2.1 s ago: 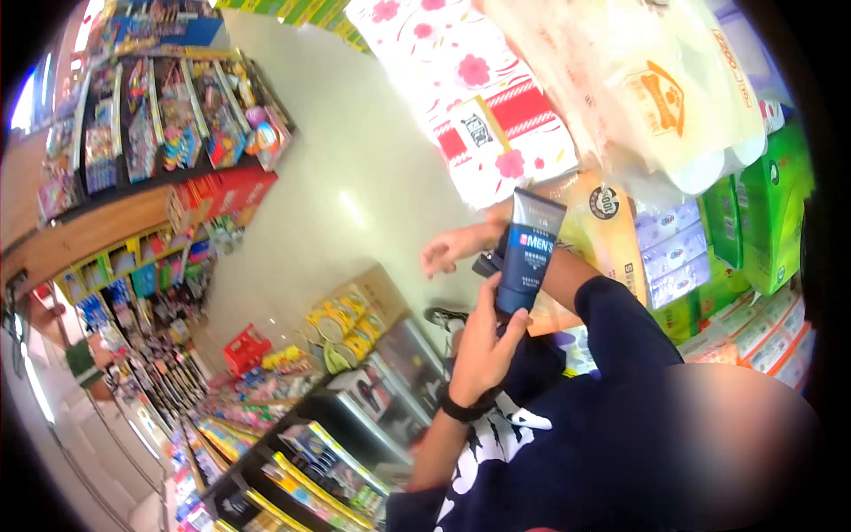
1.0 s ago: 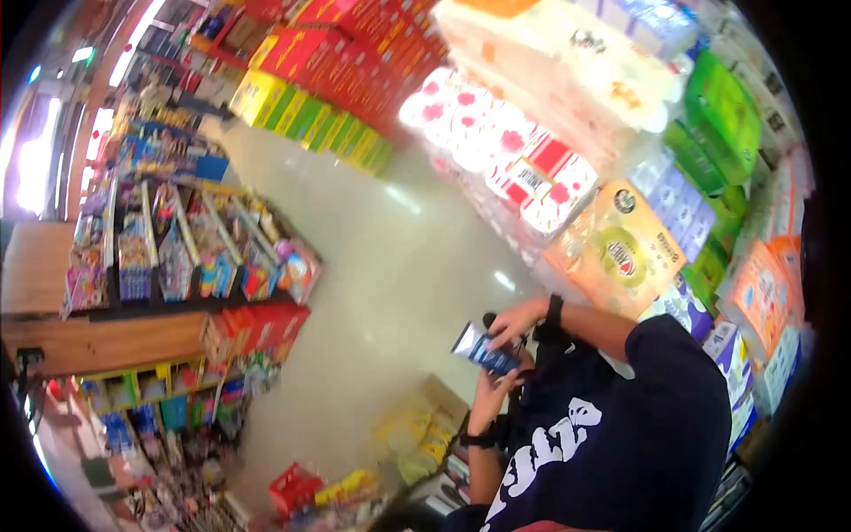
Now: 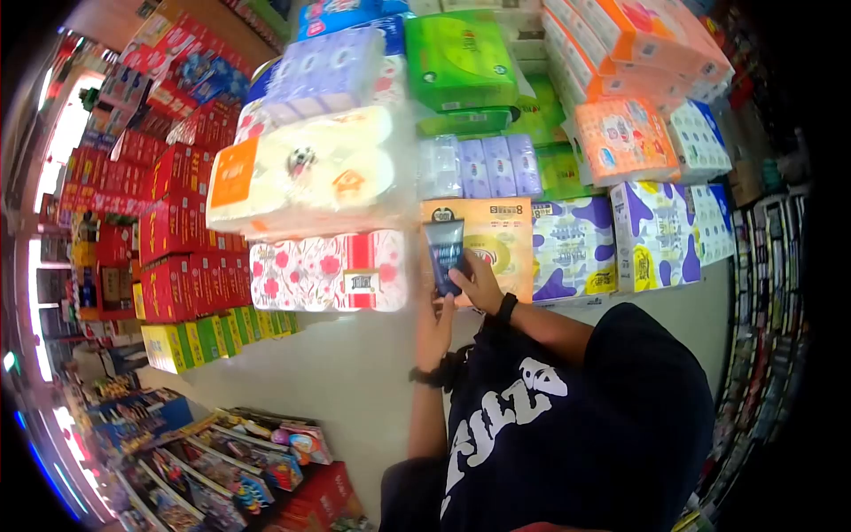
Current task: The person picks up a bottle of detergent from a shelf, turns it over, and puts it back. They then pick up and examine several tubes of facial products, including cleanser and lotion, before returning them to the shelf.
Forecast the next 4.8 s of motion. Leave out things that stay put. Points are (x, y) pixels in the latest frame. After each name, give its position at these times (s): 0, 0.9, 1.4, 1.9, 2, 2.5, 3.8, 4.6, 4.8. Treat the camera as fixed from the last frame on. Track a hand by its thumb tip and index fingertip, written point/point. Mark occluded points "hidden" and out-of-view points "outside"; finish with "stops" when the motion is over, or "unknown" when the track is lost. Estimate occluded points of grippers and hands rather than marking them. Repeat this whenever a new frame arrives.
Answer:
men's cleanser tube with blue band: (447, 257) (433, 226) (427, 224) stops
left hand: (450, 296)/(434, 276) (431, 255)/(422, 251) (444, 368)/(443, 364) (587, 435)/(585, 429) (600, 439)/(598, 431) (651, 510)/(645, 511) unknown
right hand: (448, 274)/(452, 256) (441, 238)/(449, 233) (412, 238)/(411, 233) (434, 338)/(438, 332) (444, 391)/(448, 385) outside unknown

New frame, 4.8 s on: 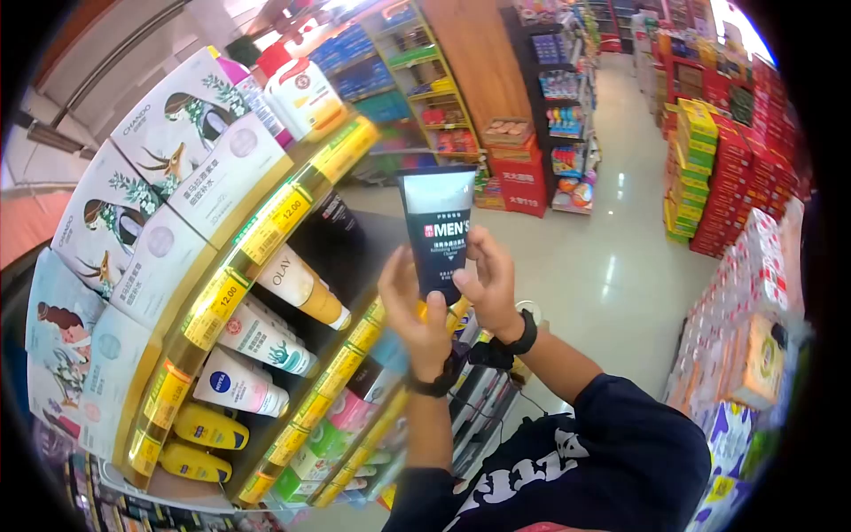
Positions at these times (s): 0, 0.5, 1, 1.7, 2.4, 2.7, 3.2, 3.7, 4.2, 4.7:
dark men's cleanser tube with silver top: (439, 234) (549, 350) (639, 363) (739, 396) (777, 366) (795, 338) hidden (792, 316) (788, 312) (789, 308)
left hand: (441, 286)/(399, 251) (536, 404)/(526, 345) (617, 390)/(631, 375) (732, 390)/(727, 406) (776, 357)/(768, 375) (791, 333)/(788, 339) unknown
right hand: (451, 275)/(453, 240) (533, 389)/(582, 345) (655, 399)/(667, 358) (757, 404)/(763, 384) (778, 374)/(788, 369) unknown

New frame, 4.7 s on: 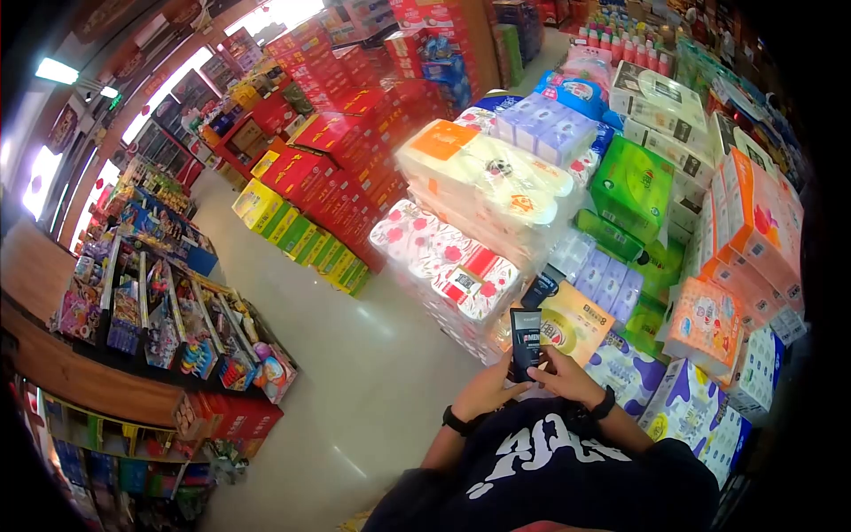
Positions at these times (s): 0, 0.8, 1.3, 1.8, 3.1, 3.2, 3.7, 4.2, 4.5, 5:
dark men's cleanser tube with silver top: (527, 343) (556, 323) (575, 309) (564, 298) (556, 302) stops
left hand: (531, 384)/(518, 344) (552, 359)/(547, 320) (568, 334)/(564, 312) (549, 323)/(544, 321) (488, 440)/(486, 437) (492, 456)/(490, 453) (515, 518)/(521, 512) outside outside unknown
right hand: (531, 372)/(533, 354) (555, 349)/(565, 328) (573, 327)/(593, 307) (563, 323)/(580, 300) (523, 391)/(520, 393) (521, 404)/(516, 406) (518, 492)/(515, 497) outside outside unknown

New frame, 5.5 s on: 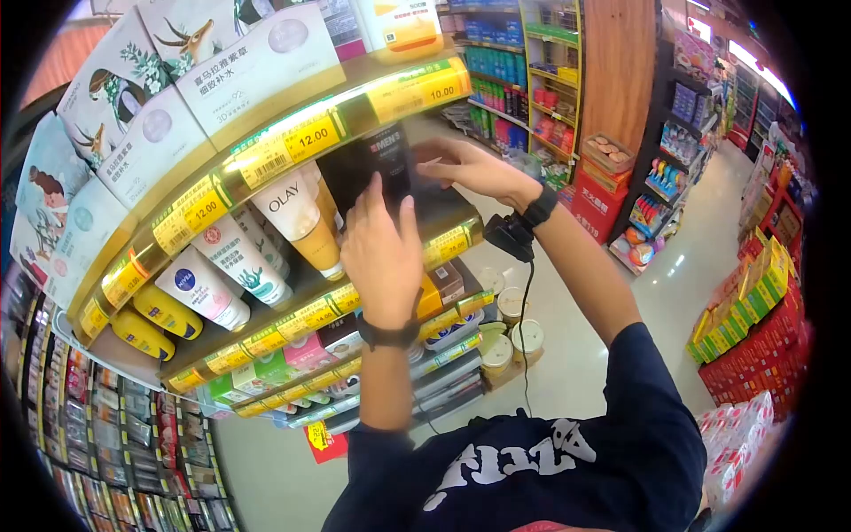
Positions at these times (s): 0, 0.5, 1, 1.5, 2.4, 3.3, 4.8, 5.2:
dark gray men's cleanser tube: (390, 161) (387, 166) (406, 160) (443, 183) (681, 400) hidden hidden hidden
left hand: (408, 202)/(377, 177) (410, 198)/(381, 170) (414, 198)/(381, 170) (462, 247)/(423, 203) (649, 441)/(676, 405) unknown
right hand: (424, 169)/(413, 153) (409, 175)/(403, 161) (423, 181)/(414, 162) (474, 220)/(462, 194) (677, 432)/(676, 417) unknown

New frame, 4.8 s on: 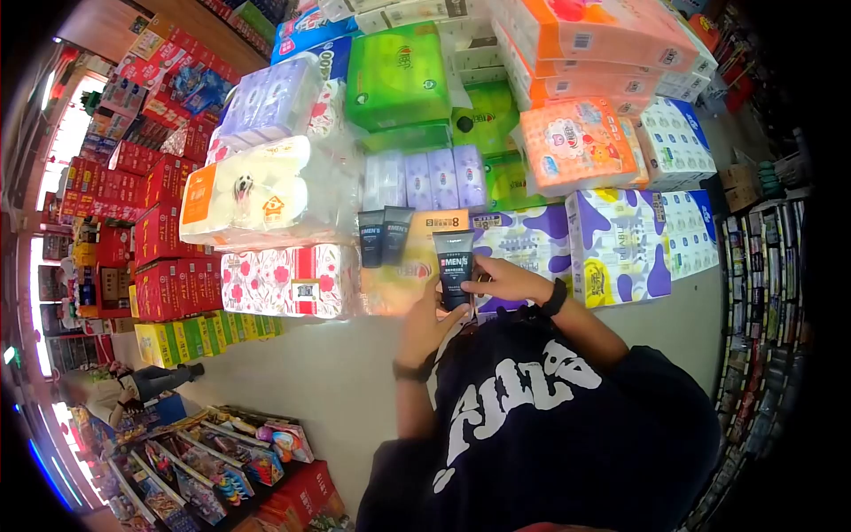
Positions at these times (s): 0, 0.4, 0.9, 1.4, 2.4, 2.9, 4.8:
dark gray men's cleanser tube: (455, 269) (437, 259) (420, 236) (421, 226) (422, 228) (421, 226) hidden
left hand: (467, 310)/(441, 272) (446, 293)/(421, 264) (426, 268)/(403, 237) (425, 263)/(405, 229) (408, 272)/(405, 268) (407, 270)/(405, 267) (397, 272)/(392, 263)
right hand: (464, 287)/(467, 274) (445, 282)/(447, 266) (426, 257)/(434, 244) (422, 243)/(437, 249) (425, 235)/(435, 247) (423, 236)/(434, 248) (434, 248)/(442, 253)

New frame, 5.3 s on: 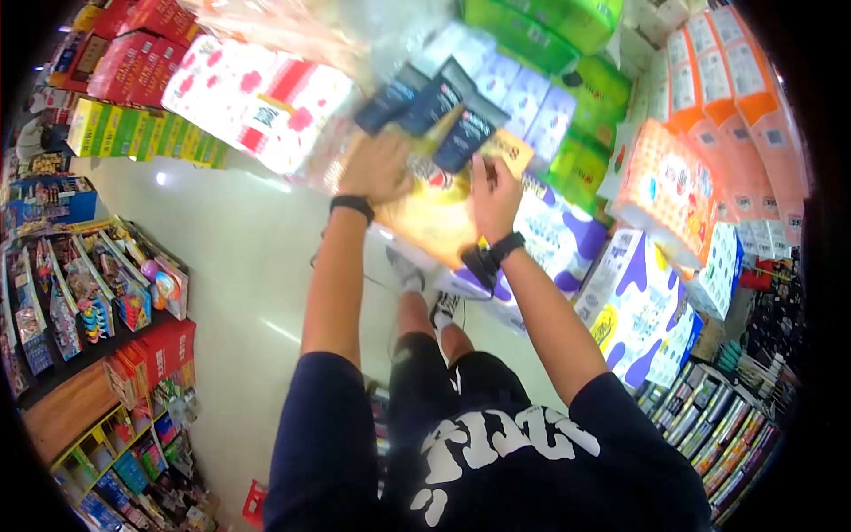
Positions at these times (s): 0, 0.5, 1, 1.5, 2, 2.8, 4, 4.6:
left hand: (408, 169)/(404, 152) (408, 175)/(400, 149) (401, 169)/(391, 156) (330, 311)/(328, 310) (453, 416)/(449, 415) (442, 440)/(447, 437) outside outside
right hand: (475, 159)/(479, 169) (478, 161)/(480, 168) (475, 165)/(478, 170) (477, 161)/(481, 168) (477, 165)/(477, 172) (355, 383)/(359, 385) outside outside

